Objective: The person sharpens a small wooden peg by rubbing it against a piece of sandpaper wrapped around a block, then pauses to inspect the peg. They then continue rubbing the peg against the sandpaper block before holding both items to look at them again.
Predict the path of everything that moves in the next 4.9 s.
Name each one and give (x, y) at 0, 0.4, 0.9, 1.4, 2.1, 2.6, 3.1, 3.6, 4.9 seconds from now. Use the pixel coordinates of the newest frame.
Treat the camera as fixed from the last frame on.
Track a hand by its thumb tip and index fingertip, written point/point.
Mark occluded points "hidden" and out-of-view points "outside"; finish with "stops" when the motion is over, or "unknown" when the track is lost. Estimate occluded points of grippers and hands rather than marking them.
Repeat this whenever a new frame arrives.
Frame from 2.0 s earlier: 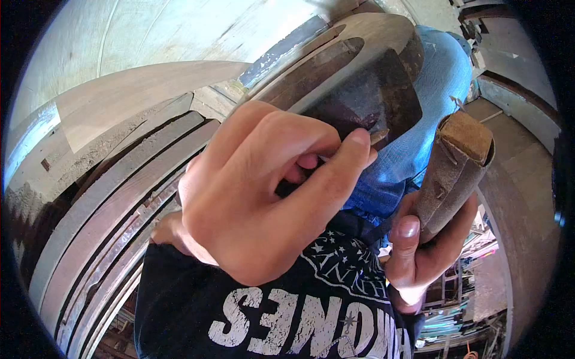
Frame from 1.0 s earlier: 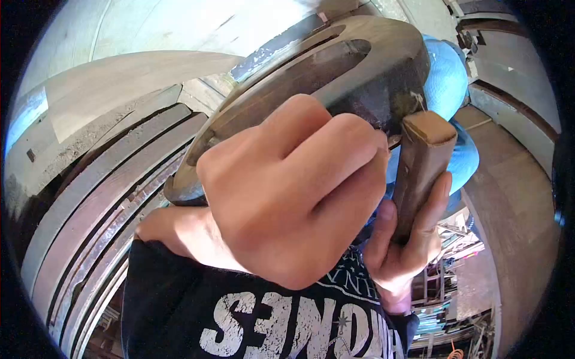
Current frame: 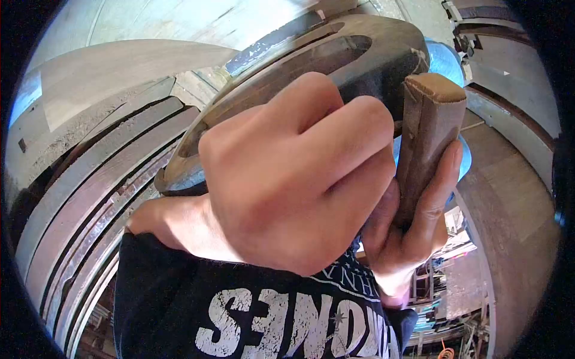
sandpaper-wrapped block: (427, 144) (426, 142) (423, 145) (425, 154) (423, 144) (425, 141) (439, 133) (426, 128) (430, 124)
right hand: (384, 180)/(440, 143) (380, 176)/(437, 138) (384, 175)/(444, 137) (379, 173)/(444, 141) (384, 173)/(444, 134) (394, 168)/(457, 123) (393, 164)/(449, 121) (386, 162)/(441, 119) (401, 152)/(466, 103)

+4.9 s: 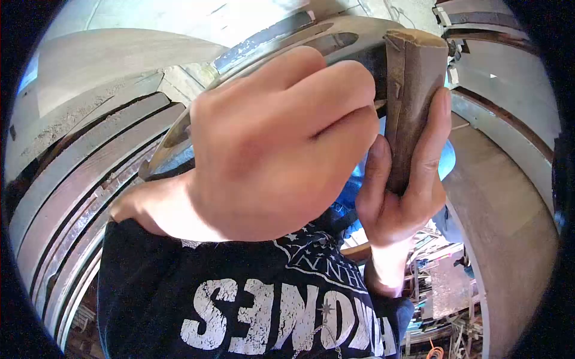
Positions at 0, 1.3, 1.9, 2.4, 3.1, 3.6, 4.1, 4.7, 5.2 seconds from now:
small wooden peg: (379, 104) hidden (382, 120) (380, 112) (378, 107) (377, 109) (382, 105) hidden hidden
sandpaper-wrapped block: (411, 105) (438, 135) (423, 148) (405, 143) (400, 139) (400, 137) (406, 135) (409, 136) (412, 133)
left hand: (340, 120)/(362, 109) (336, 122)/(364, 106) (343, 127)/(369, 119) (347, 124)/(372, 116) (321, 128)/(368, 115) (302, 138)/(355, 112) (313, 146)/(371, 111) (310, 158)/(348, 114) (323, 151)/(354, 114)
right hand: (384, 134)/(445, 83) (406, 164)/(466, 132) (381, 176)/(447, 141) (371, 176)/(426, 134) (364, 170)/(416, 130) (369, 168)/(420, 126) (376, 167)/(426, 123) (377, 161)/(428, 120) (380, 157)/(430, 111)

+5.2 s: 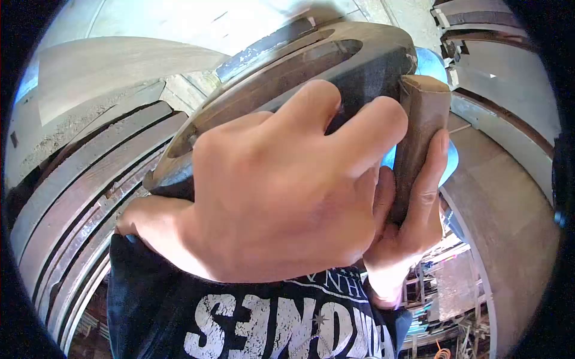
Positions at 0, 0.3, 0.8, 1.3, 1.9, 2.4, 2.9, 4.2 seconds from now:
sandpaper-wrapped block: (420, 142) (420, 134) (419, 135) (419, 135) (419, 136) (417, 142) (416, 145) (409, 135)
left hand: (334, 162)/(365, 125) (334, 160)/(365, 127) (335, 156)/(364, 128) (339, 155)/(366, 129) (338, 146)/(370, 129) (340, 147)/(367, 133) (357, 148)/(377, 136) (357, 146)/(386, 136)

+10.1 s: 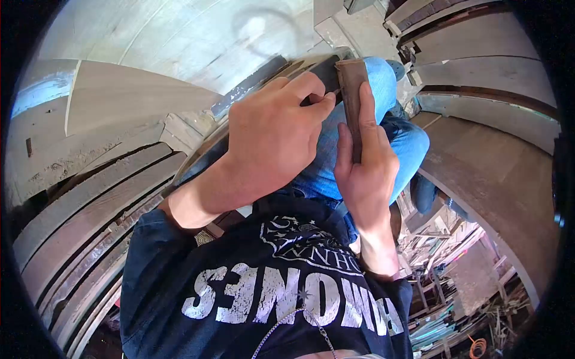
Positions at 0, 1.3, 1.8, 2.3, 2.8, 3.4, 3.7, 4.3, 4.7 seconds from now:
right hand: (346, 130)/(365, 87) (350, 138)/(362, 94) (351, 139)/(362, 97) (353, 141)/(365, 99) (351, 137)/(364, 92) (348, 136)/(360, 93) (346, 136)/(357, 92) (349, 136)/(368, 93) (353, 134)/(364, 90)

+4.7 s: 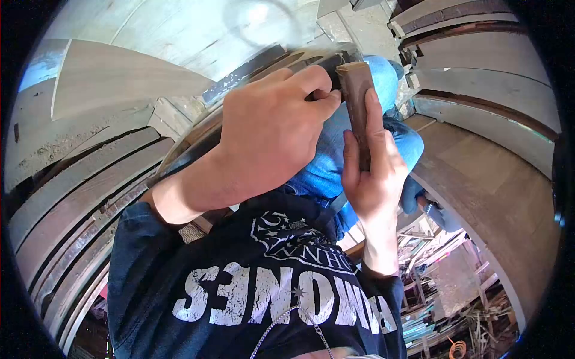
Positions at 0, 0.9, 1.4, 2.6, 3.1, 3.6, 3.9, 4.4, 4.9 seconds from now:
small wooden peg: (341, 92) (342, 90) (336, 90) (434, 177) (405, 204) (380, 227) (374, 224) (372, 232) (375, 226)
sandpaper-wrapped block: (358, 109) (363, 106) (367, 110) (444, 183) (447, 216) (499, 251) (507, 245) (502, 239) (500, 233)
left hand: (313, 111)/(333, 100) (314, 111)/(333, 99) (314, 104)/(327, 94) (389, 170)/(425, 172) (373, 199)/(401, 197) (339, 215)/(361, 199) (330, 228)/(352, 204) (322, 222)/(354, 223) (324, 211)/(356, 217)
right hand: (355, 135)/(372, 92) (360, 136)/(376, 90) (357, 132)/(383, 92) (418, 204)/(461, 172) (398, 224)/(441, 185) (361, 247)/(449, 162) (336, 231)/(469, 140) (306, 224)/(472, 135) (307, 223)/(467, 133)

